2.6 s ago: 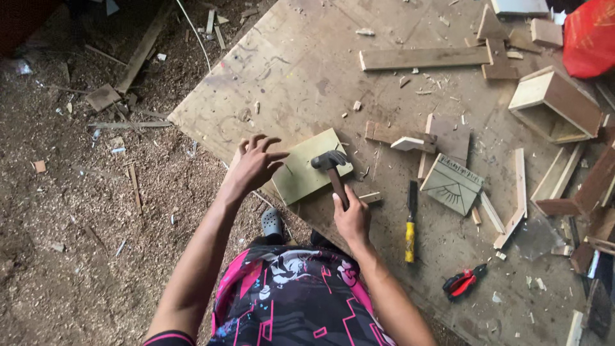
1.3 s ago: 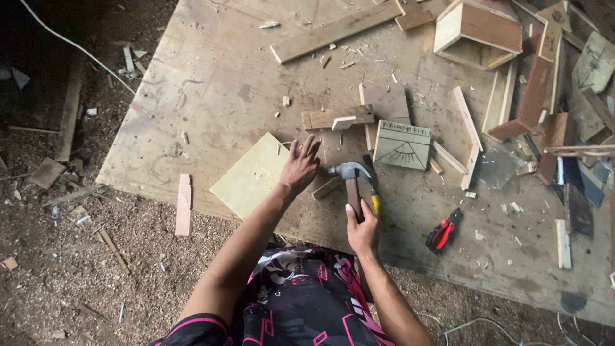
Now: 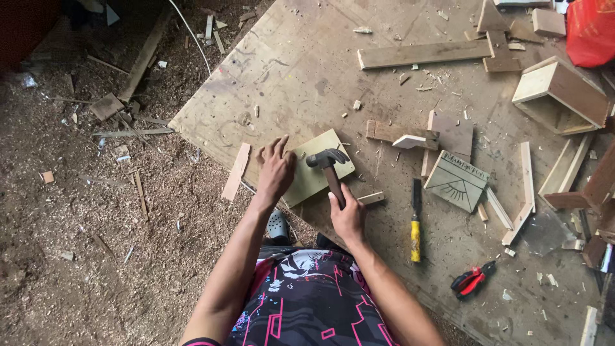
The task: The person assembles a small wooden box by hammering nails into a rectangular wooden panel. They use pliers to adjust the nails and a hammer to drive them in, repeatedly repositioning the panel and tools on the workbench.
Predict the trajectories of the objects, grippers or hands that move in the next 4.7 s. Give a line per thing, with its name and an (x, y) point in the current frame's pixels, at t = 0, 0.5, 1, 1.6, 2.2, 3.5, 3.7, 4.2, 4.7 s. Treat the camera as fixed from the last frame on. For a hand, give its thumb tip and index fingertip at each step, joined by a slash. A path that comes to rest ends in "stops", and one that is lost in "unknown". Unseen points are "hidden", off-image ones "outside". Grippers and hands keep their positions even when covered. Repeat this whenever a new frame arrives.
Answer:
claw hammer: (331, 173) (325, 172) (320, 166) (321, 165) (319, 166) (321, 166) (322, 165) (316, 166) (314, 170)
right hand: (330, 193)/(340, 183) (328, 192)/(336, 179) (325, 185)/(330, 171) (326, 183)/(332, 169) (324, 184)/(329, 171) (325, 186)/(330, 171) (326, 184)/(331, 170) (323, 187)/(328, 172) (321, 187)/(326, 174)

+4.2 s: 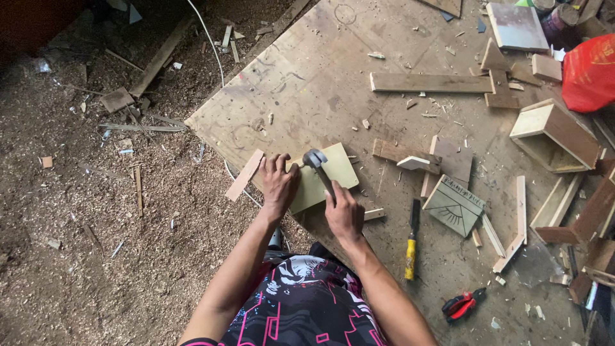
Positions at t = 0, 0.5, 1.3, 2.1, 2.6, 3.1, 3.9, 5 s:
claw hammer: (323, 174) (320, 178) (336, 181) (326, 182) (323, 181) (325, 176) (328, 182) (370, 203)
thin pinkish wood strip: (245, 175) (245, 175) (245, 177) (174, 209) stops
left hand: (299, 172)/(295, 166) (297, 171)/(295, 166) (294, 170)/(291, 170) (297, 176)/(294, 171) (297, 177)/(295, 171) (297, 176)/(295, 172) (295, 179)/(294, 178) (288, 164)/(287, 166)
right hand: (328, 195)/(334, 181) (326, 194)/(332, 182) (334, 199)/(341, 191) (330, 202)/(336, 190) (326, 198)/(332, 186) (329, 197)/(335, 183) (332, 201)/(338, 189) (365, 222)/(373, 217)

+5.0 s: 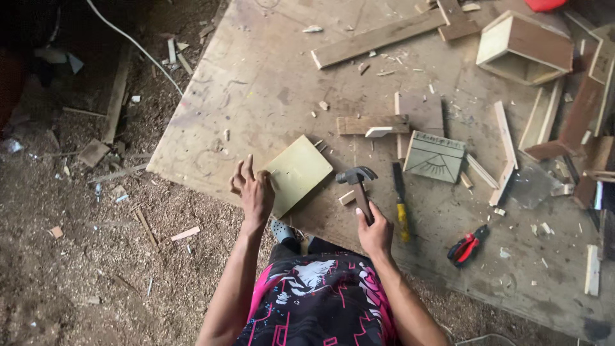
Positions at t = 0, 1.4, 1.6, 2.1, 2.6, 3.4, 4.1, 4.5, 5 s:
claw hammer: (359, 190) (377, 193) (370, 189) (347, 188) (352, 190) (330, 192) (318, 191) (317, 190) (302, 191)
small metal nail: hidden (314, 156) (294, 168) (283, 173) (284, 169) (280, 191) stops
left hand: (268, 176)/(269, 177) (307, 155)/(314, 156) (289, 166)/(293, 163) (280, 176)/(283, 172) (278, 172)/(278, 169) (279, 198)/(270, 190) (278, 200)/(276, 191) stops
right hand: (359, 211)/(366, 202) (379, 210)/(386, 201) (372, 206)/(375, 200) (355, 208)/(356, 200) (359, 208)/(361, 200) (339, 207)/(339, 198) (329, 207)/(327, 196) (326, 206)/(326, 193) (317, 205)/(315, 190)

